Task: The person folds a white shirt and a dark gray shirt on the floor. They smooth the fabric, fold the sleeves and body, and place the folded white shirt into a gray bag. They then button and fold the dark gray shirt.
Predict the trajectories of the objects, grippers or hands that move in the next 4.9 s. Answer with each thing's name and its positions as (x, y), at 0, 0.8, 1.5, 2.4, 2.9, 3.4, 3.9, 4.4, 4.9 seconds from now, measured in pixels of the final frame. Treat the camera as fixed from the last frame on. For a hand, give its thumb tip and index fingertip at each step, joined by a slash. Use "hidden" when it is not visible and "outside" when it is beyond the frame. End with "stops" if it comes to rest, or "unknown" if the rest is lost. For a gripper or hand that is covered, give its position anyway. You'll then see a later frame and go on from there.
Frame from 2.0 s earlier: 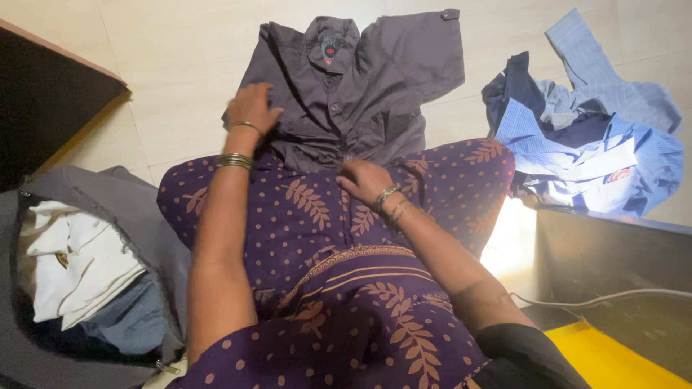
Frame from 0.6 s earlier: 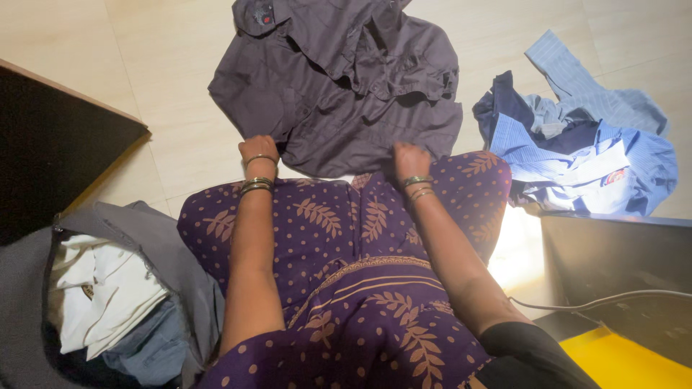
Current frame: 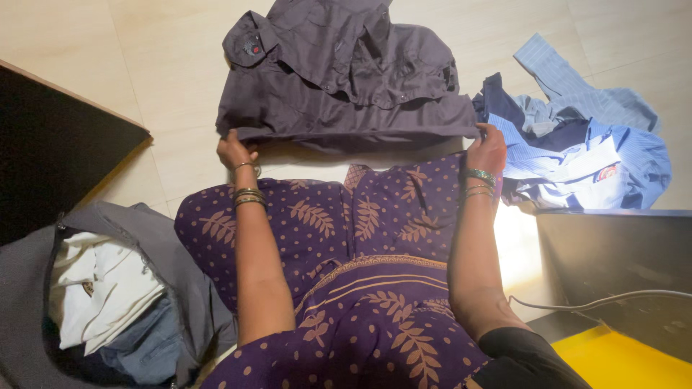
dark gray shirt: (344, 84) (339, 91) (311, 105) (362, 73) (338, 79) (329, 68) (325, 51) (326, 49) (324, 59)
left hand: (235, 134)/(238, 139) (224, 136)/(226, 144) (89, 174)/(102, 160) (305, 42)/outside (281, 157)/(262, 114) (289, 131)/(264, 95) (289, 110)/(258, 82) (286, 115)/(261, 83) (243, 164)/(229, 172)
right hand: (481, 141)/(478, 127) (404, 142)/(408, 125) (463, 114)/(462, 100) (428, 54)/(459, 9) (376, 157)/(390, 125) (370, 138)/(383, 104) (370, 111)/(382, 80) (373, 119)/(387, 84) (383, 131)/(401, 104)

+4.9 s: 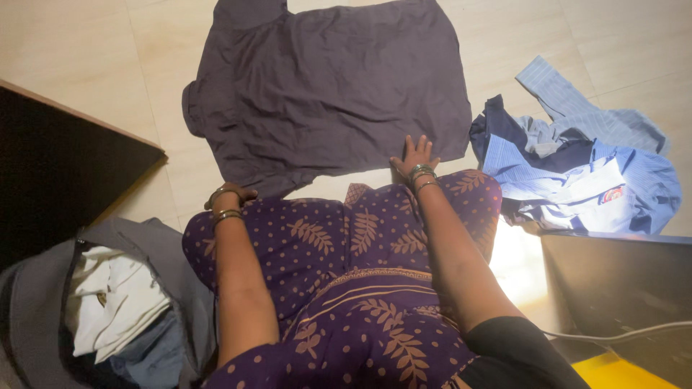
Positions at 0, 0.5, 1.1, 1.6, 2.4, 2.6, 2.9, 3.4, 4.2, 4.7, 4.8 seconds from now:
left hand: (254, 194)/(240, 201) (255, 168)/(246, 174) (256, 186)/(232, 168) (305, 197)/(303, 190) (296, 198)/(296, 186) (295, 207)/(294, 189) stops
right hand: (391, 161)/(408, 135) (389, 177)/(401, 142) (397, 173)/(410, 141) (384, 172)/(385, 142) (324, 162)/(328, 133) (339, 145)/(346, 116) (410, 114)/(436, 98) (317, 123)/(322, 94) (299, 143)/(301, 113) (424, 94)/(451, 75) (397, 100)/(418, 77)

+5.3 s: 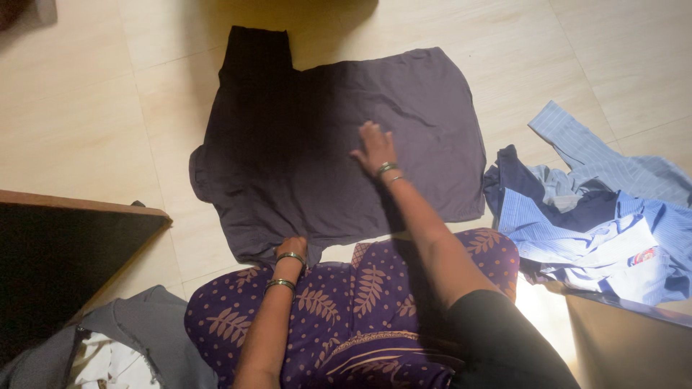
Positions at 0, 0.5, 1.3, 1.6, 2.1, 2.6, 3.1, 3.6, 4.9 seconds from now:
dark gray shirt: (339, 149) (340, 150) (340, 152) (339, 152) (343, 157) (343, 160) (342, 159) (341, 162) (345, 172)
left hand: (300, 253)/(301, 243) (303, 258)/(303, 243) (305, 256)/(304, 244) (307, 255)/(304, 242) (284, 265)/(277, 251) (257, 239)/(250, 235) (253, 235)/(245, 228) (250, 235)/(244, 232) (211, 225)/(214, 225)
right hand: (355, 153)/(365, 127) (362, 160)/(377, 135) (461, 166)/(480, 151) (458, 194)/(479, 182) (460, 199)/(490, 190) (465, 190)/(480, 185) (477, 184)/(476, 179) (480, 185)/(480, 179) (491, 167)/(492, 157)

